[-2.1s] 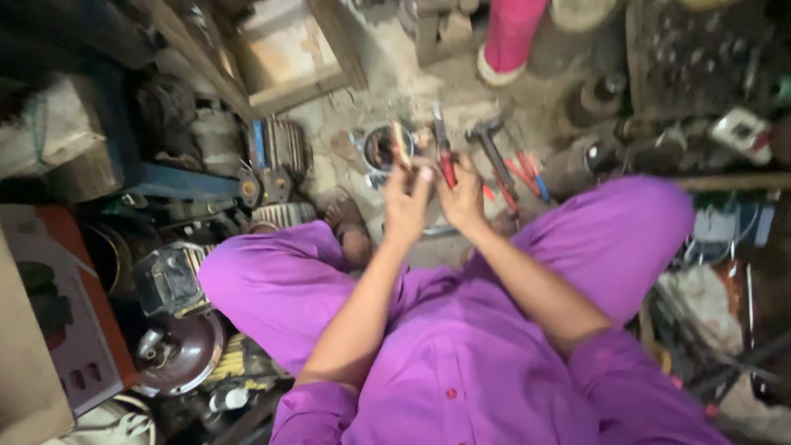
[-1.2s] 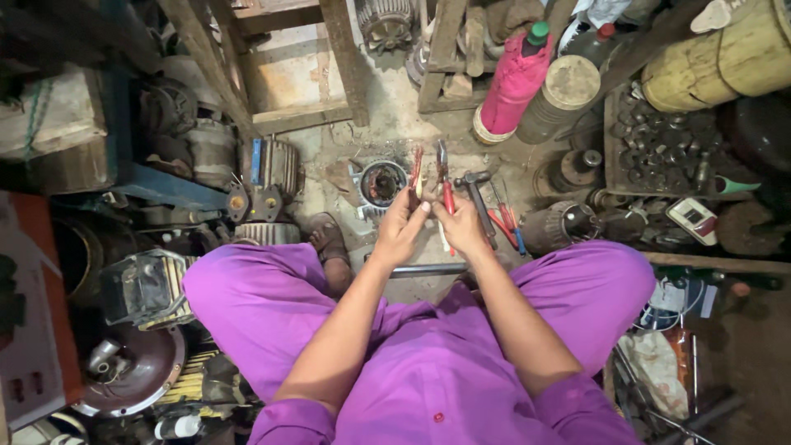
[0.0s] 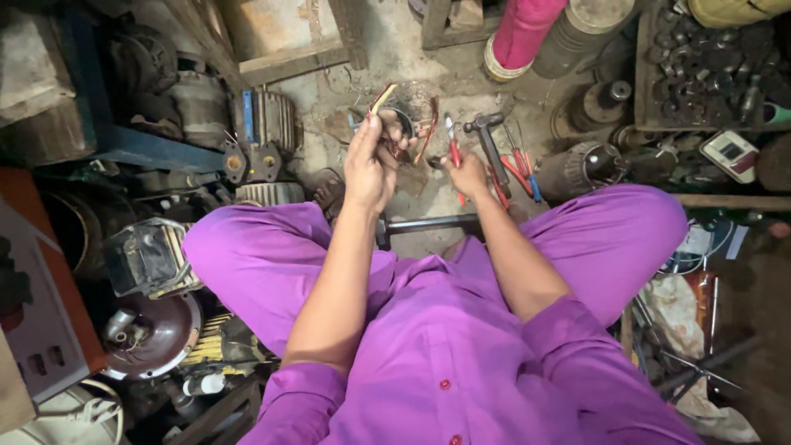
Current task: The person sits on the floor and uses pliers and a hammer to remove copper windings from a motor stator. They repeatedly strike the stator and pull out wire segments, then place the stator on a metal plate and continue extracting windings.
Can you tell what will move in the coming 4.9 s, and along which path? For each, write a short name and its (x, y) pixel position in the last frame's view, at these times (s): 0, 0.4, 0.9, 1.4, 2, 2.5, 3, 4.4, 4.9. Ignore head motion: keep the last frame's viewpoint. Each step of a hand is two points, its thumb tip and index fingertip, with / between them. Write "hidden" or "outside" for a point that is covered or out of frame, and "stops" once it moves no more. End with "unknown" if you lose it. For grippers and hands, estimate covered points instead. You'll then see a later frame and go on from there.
pliers with red and white handles: (454, 148) (444, 174) stops
thin copper wire bundle: (398, 136) (397, 144) (343, 129) (414, 192) (411, 184) (417, 208) (431, 144) hidden hidden
left hand: (372, 119)/(391, 116) (374, 125)/(395, 126) (314, 136)/(341, 166) (410, 142)/(424, 180) (424, 145)/(428, 179) (398, 125)/(406, 163) (434, 142)/(430, 160) unknown
right hand: (438, 156)/(448, 153) (418, 199)/(411, 144) (400, 205)/(402, 195) (443, 173)/(435, 152) (454, 149)/(459, 138) (442, 152)/(431, 135) (457, 166)/(457, 143) (460, 186)/(465, 158) (435, 188)/(438, 169)

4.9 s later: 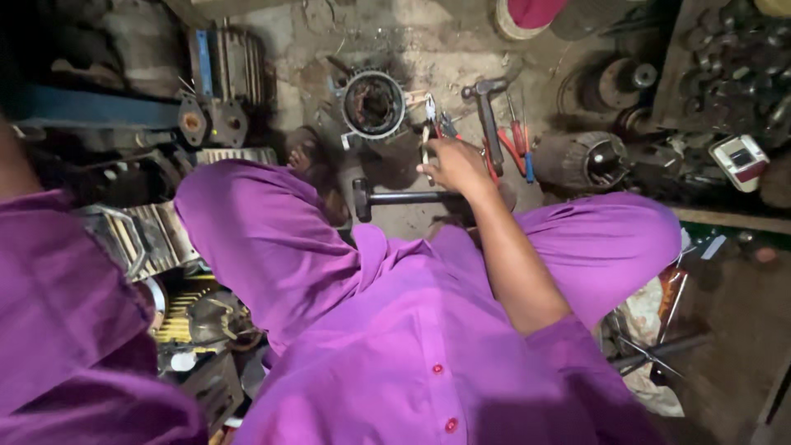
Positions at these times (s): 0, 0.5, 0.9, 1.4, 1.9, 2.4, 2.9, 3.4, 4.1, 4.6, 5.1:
pliers with red and white handles: (430, 129) (430, 132) (452, 120) (422, 129) (418, 116) (426, 122) (415, 130) (425, 152) (423, 142) (432, 131) (428, 137)
thick copper wire bundle: hidden hidden (371, 95) (371, 95) (371, 95) (383, 108) (388, 120) (390, 114) (397, 105) stops
right hand: (418, 168)/(424, 145) (420, 161)/(437, 137) (441, 136)/(434, 122) (455, 159)/(416, 130) (455, 139)/(422, 129) (446, 149)/(440, 135) (405, 134)/(409, 104) (434, 186)/(416, 145) (448, 160)/(446, 145) (433, 141)/(414, 124) (454, 156)/(435, 129)

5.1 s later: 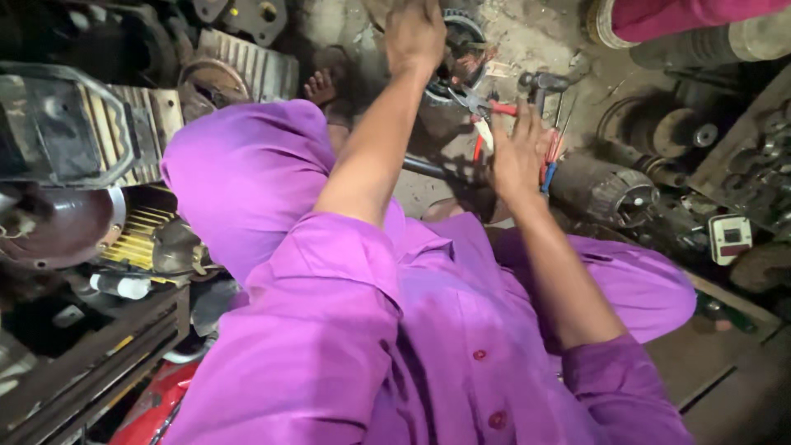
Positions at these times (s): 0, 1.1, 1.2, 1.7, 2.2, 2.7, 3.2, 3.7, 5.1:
pliers with red and white handles: (482, 116) (480, 120) (469, 135) (467, 139) (474, 141) (483, 133) (469, 135) (463, 140) (459, 129)
blue finned motor stator: (454, 56) (452, 60) (453, 71) (452, 75) (456, 72) (459, 75) (460, 74) (452, 70) (452, 70)
thick copper wire bundle: (467, 64) (464, 68) (466, 82) (476, 101) (484, 84) (486, 78) (489, 91) (469, 69) (434, 41)
left hand: outside outside/(432, 7) (445, 4)/(437, 11) (450, 10)/(442, 18) (460, 0)/outside (466, 6)/(459, 10) outside/(459, 2) outside (452, 27)/(433, 46)
right hand: (501, 148)/(496, 111) (504, 157)/(502, 142) (493, 166)/(489, 147) (457, 137)/(459, 130) (475, 184)/(471, 141) (500, 167)/(497, 149) (460, 143)/(457, 131) (480, 179)/(467, 158) (467, 148)/(434, 110)

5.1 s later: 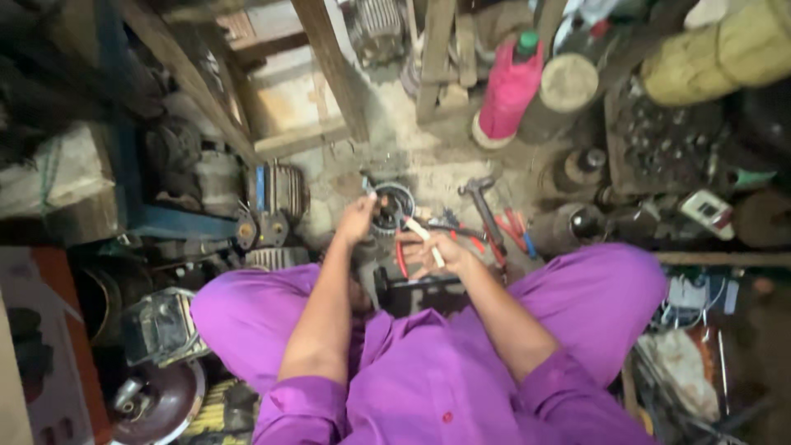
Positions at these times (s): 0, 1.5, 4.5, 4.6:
pliers with red and white handles: (413, 239) (441, 241) stops
thick copper wire bundle: (382, 200) (340, 149) hidden (408, 190)
left hand: (377, 188)/(380, 203) (306, 126)/(317, 144) unknown
right hand: (418, 246)/(389, 235) (451, 186)/(457, 181) (440, 159)/(445, 143) (425, 147)/(435, 130)

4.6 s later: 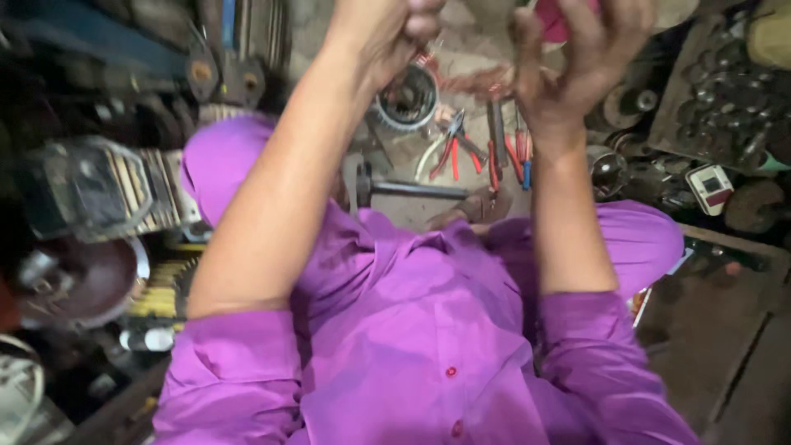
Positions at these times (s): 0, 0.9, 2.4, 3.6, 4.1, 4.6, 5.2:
blue finned motor stator: (407, 96) (407, 96) (407, 96) (419, 112) (438, 129) (483, 151) (495, 141)
thick copper wire bundle: (457, 77) (481, 114) outside hidden hidden hidden hidden
flat rusty metal plate: (398, 141) (398, 141) (398, 141) (398, 141) (398, 141) (398, 141) (390, 122)
left hand: outside (478, 81)/(467, 121) outside outside unknown
right hand: (523, 21)/outside (529, 138)/(528, 116) outside (365, 12)/outside (436, 89)/(447, 72) (510, 141)/(523, 139) (519, 136)/(531, 136)

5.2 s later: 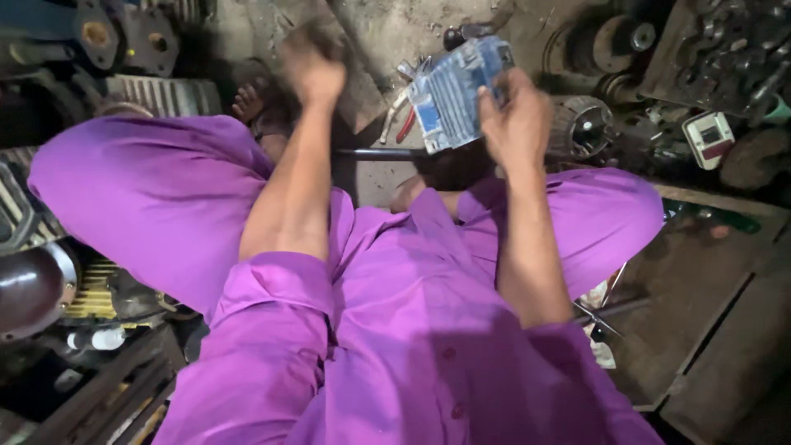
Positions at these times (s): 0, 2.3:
blue finned motor stator: (460, 95) (335, 55)
left hand: (339, 31)/(299, 15) (341, 69)/(291, 41)
right hand: (484, 89)/(498, 89) (338, 70)/(329, 7)

